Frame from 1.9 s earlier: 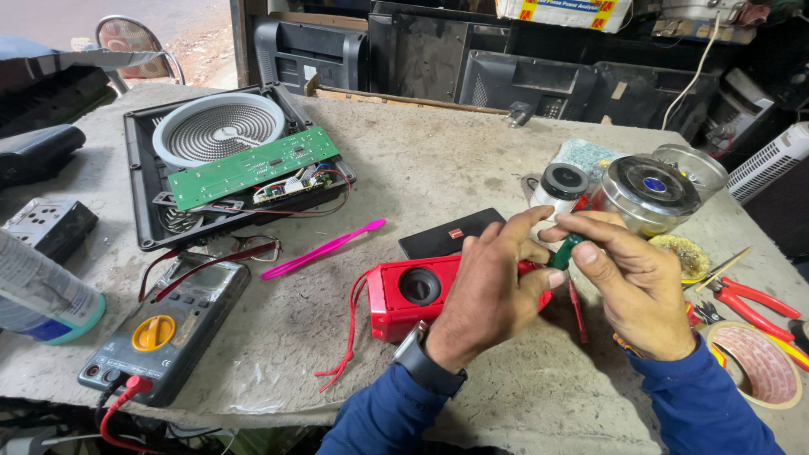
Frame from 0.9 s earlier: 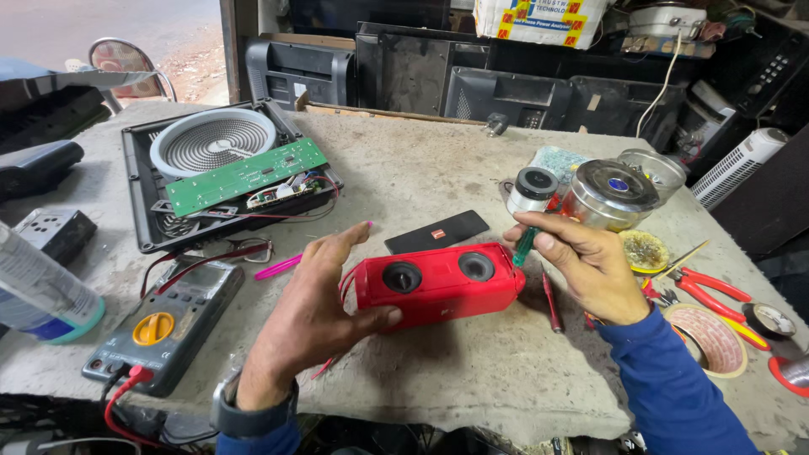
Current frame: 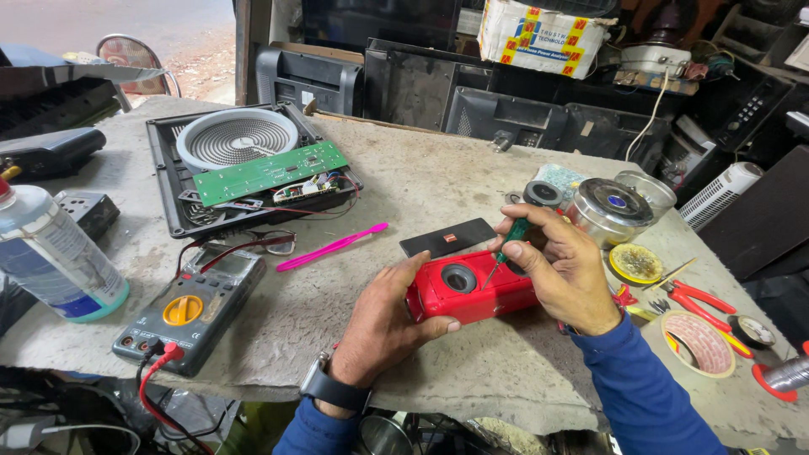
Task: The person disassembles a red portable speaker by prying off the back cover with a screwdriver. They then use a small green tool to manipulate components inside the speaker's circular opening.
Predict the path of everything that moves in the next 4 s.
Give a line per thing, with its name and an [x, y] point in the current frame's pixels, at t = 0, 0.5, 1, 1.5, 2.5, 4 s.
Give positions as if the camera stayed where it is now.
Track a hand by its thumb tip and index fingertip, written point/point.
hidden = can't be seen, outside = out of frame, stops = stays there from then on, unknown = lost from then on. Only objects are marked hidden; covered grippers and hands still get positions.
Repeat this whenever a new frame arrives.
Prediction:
small green-handled screwdriver: [508, 246] [503, 247] [498, 261] [491, 271] [495, 257] [496, 256]
left hand: [457, 331]/[425, 253] [455, 332]/[424, 254] [455, 330]/[422, 252] [468, 305]/[443, 235] [503, 278]/[469, 205] [498, 276]/[473, 197]
right hand: [508, 247]/[505, 211] [500, 250]/[498, 216] [479, 256]/[499, 232] [496, 257]/[484, 240] [502, 254]/[495, 237] [502, 253]/[495, 233]

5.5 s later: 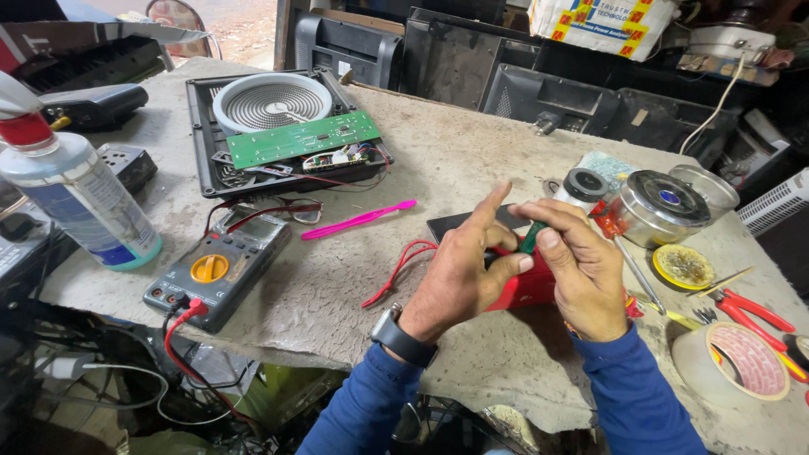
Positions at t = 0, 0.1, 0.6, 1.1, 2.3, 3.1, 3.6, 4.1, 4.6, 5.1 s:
red portable speaker: [521, 281] [521, 281] [521, 281] [521, 281] [478, 275] [477, 272] [483, 270] [499, 269] [507, 269] [510, 274]
small green-handled screwdriver: [530, 241] [528, 246] [520, 252] [522, 249] [472, 253] [470, 266] [478, 256] [478, 258] [481, 265] [481, 254]
left hand: [532, 268]/[504, 180] [529, 270]/[504, 188] [535, 276]/[498, 178] [507, 246]/[475, 170] [469, 310]/[452, 227] [472, 310]/[456, 229] [482, 274]/[478, 254] [488, 279]/[469, 258] [491, 289]/[470, 249] [490, 279]/[480, 239]
right hand: [539, 237]/[529, 214] [530, 245]/[529, 217] [527, 242]/[529, 212] [530, 243]/[524, 212] [465, 263]/[462, 227] [482, 251]/[488, 237] [482, 265]/[483, 239] [483, 265]/[477, 236] [478, 261]/[472, 231] [494, 254]/[478, 231]

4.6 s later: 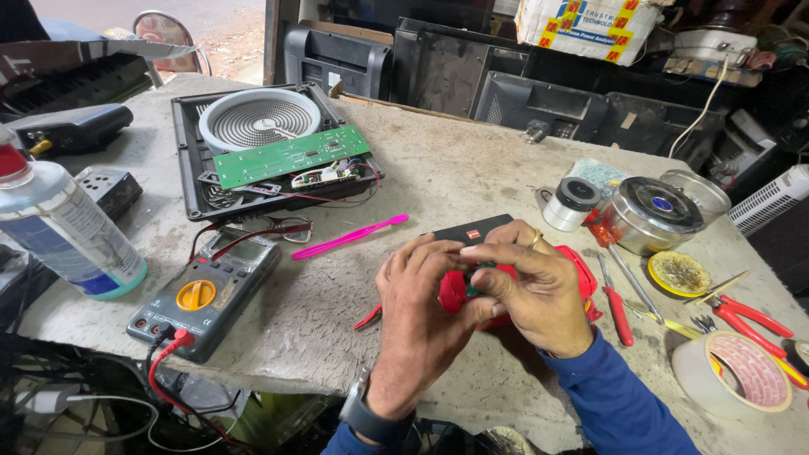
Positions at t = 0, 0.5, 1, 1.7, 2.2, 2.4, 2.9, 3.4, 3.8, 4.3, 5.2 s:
red portable speaker: [503, 286] [506, 291] [507, 293] [508, 290] [498, 290] [497, 288] [490, 288] [487, 290] [477, 284] [495, 285] [487, 287]
small green-handled screwdriver: [477, 281] [476, 269] [476, 274] [476, 270] [492, 242] [490, 224] [471, 223] [447, 240] [445, 237] [450, 238] [454, 240]
left hand: [487, 304]/[464, 264] [486, 294]/[474, 254] [485, 296]/[470, 271] [482, 298]/[469, 274] [480, 321]/[431, 246] [477, 324]/[430, 250] [476, 325]/[428, 249] [477, 324]/[431, 252] [475, 322]/[428, 245] [476, 319]/[430, 242] [476, 316]/[419, 242]
right hand: [473, 277]/[466, 246] [488, 270]/[472, 246] [479, 280]/[469, 251] [473, 287]/[467, 248] [513, 229]/[509, 198] [512, 207]/[511, 178] [488, 207]/[485, 181] [442, 237]/[449, 207] [426, 216]/[455, 209] [455, 217]/[443, 206] [454, 228]/[461, 209]

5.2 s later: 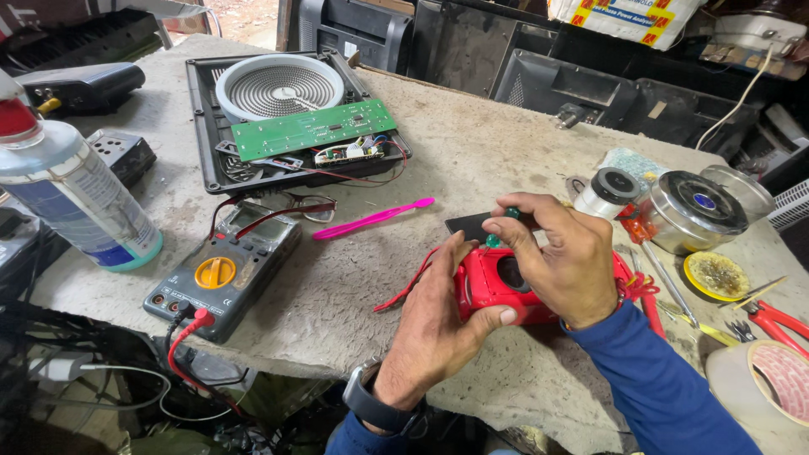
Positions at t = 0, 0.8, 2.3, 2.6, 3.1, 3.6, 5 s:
small green-handled screwdriver: [497, 235] [491, 242] [498, 235] [497, 229] [500, 230] [501, 222] [515, 223]
left hand: [514, 318]/[454, 234] [515, 322]/[456, 240] [509, 253]/[488, 225] [507, 250]/[489, 236] [505, 247]/[492, 225] [511, 240]/[503, 220] [498, 255]/[490, 250]
right hand: [498, 222]/[506, 203] [485, 226]/[489, 192] [502, 223]/[494, 200] [501, 222]/[487, 205] [504, 217]/[493, 195] [517, 221]/[502, 198] [526, 207]/[521, 173]

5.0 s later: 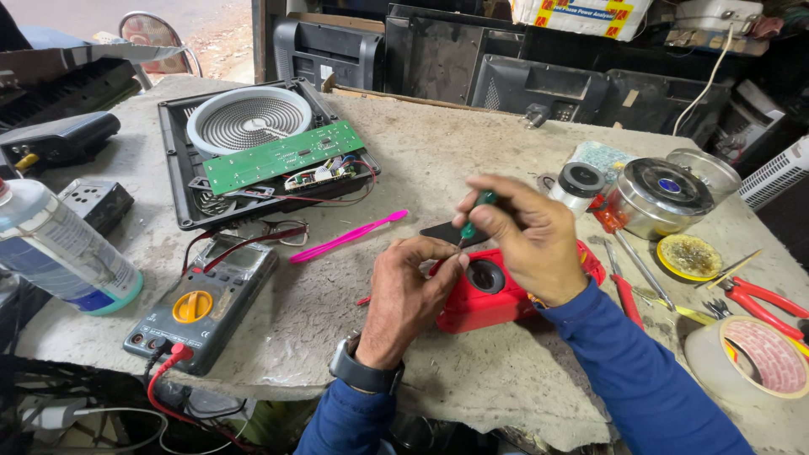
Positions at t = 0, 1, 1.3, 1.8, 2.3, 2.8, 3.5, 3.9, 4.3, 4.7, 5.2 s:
small green-handled screwdriver: [471, 226] [519, 215] [520, 214] [501, 227] [498, 229] [498, 232] [503, 232] [504, 231] [507, 237] [506, 229] [518, 217]
left hand: [462, 258]/[455, 254] [461, 256]/[455, 253] [461, 256]/[455, 253] [461, 257]/[456, 252] [461, 257]/[456, 253] [464, 258]/[460, 254] [511, 318]/[474, 251] [504, 332]/[486, 248] [504, 331]/[489, 246] [499, 329]/[479, 237] [516, 238]/[511, 222]
right hand: [480, 210]/[471, 178] [520, 201]/[523, 172] [521, 200]/[524, 171] [497, 217]/[502, 192] [486, 201]/[506, 192] [488, 197]/[497, 190] [506, 212]/[507, 199] [508, 218]/[501, 193] [508, 216]/[507, 198] [520, 210]/[509, 196] [506, 230]/[508, 205]

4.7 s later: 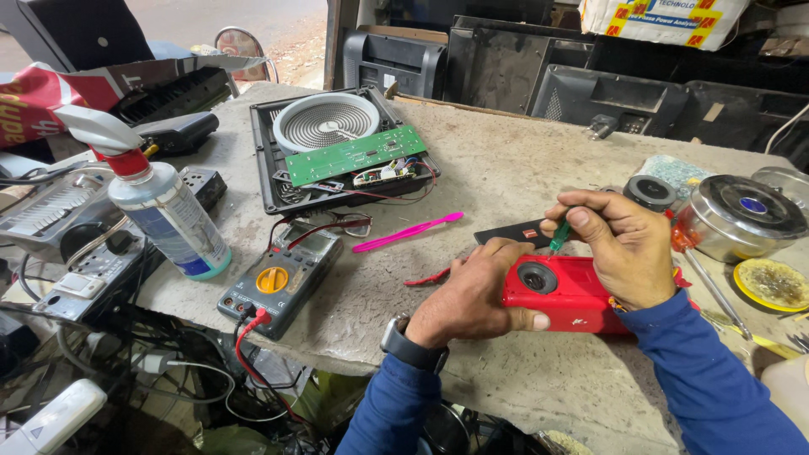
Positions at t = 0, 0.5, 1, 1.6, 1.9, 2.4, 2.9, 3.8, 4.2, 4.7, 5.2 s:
small green-handled screwdriver: [559, 235] [572, 224] [553, 224] [566, 220] [563, 227] [561, 220] [562, 225] [564, 234] [563, 227] [560, 225] [642, 203]
left hand: [546, 333]/[530, 242] [569, 244]/[564, 228] [548, 244]/[527, 199] [572, 246]/[573, 196] [576, 252]/[564, 210] [580, 243]/[549, 174] [561, 245]/[542, 221] [578, 250]/[539, 174] [576, 249]/[538, 173] [570, 261]/[534, 173] [557, 256]/[555, 199]
right hand: [574, 216]/[563, 203] [558, 235]/[562, 211] [542, 231]/[540, 214] [572, 220]/[557, 203] [558, 224]/[552, 203] [573, 218]/[557, 198] [565, 226]/[558, 206] [558, 226]/[554, 204] [561, 224]/[554, 205] [567, 220]/[556, 193] [665, 178]/[656, 161]

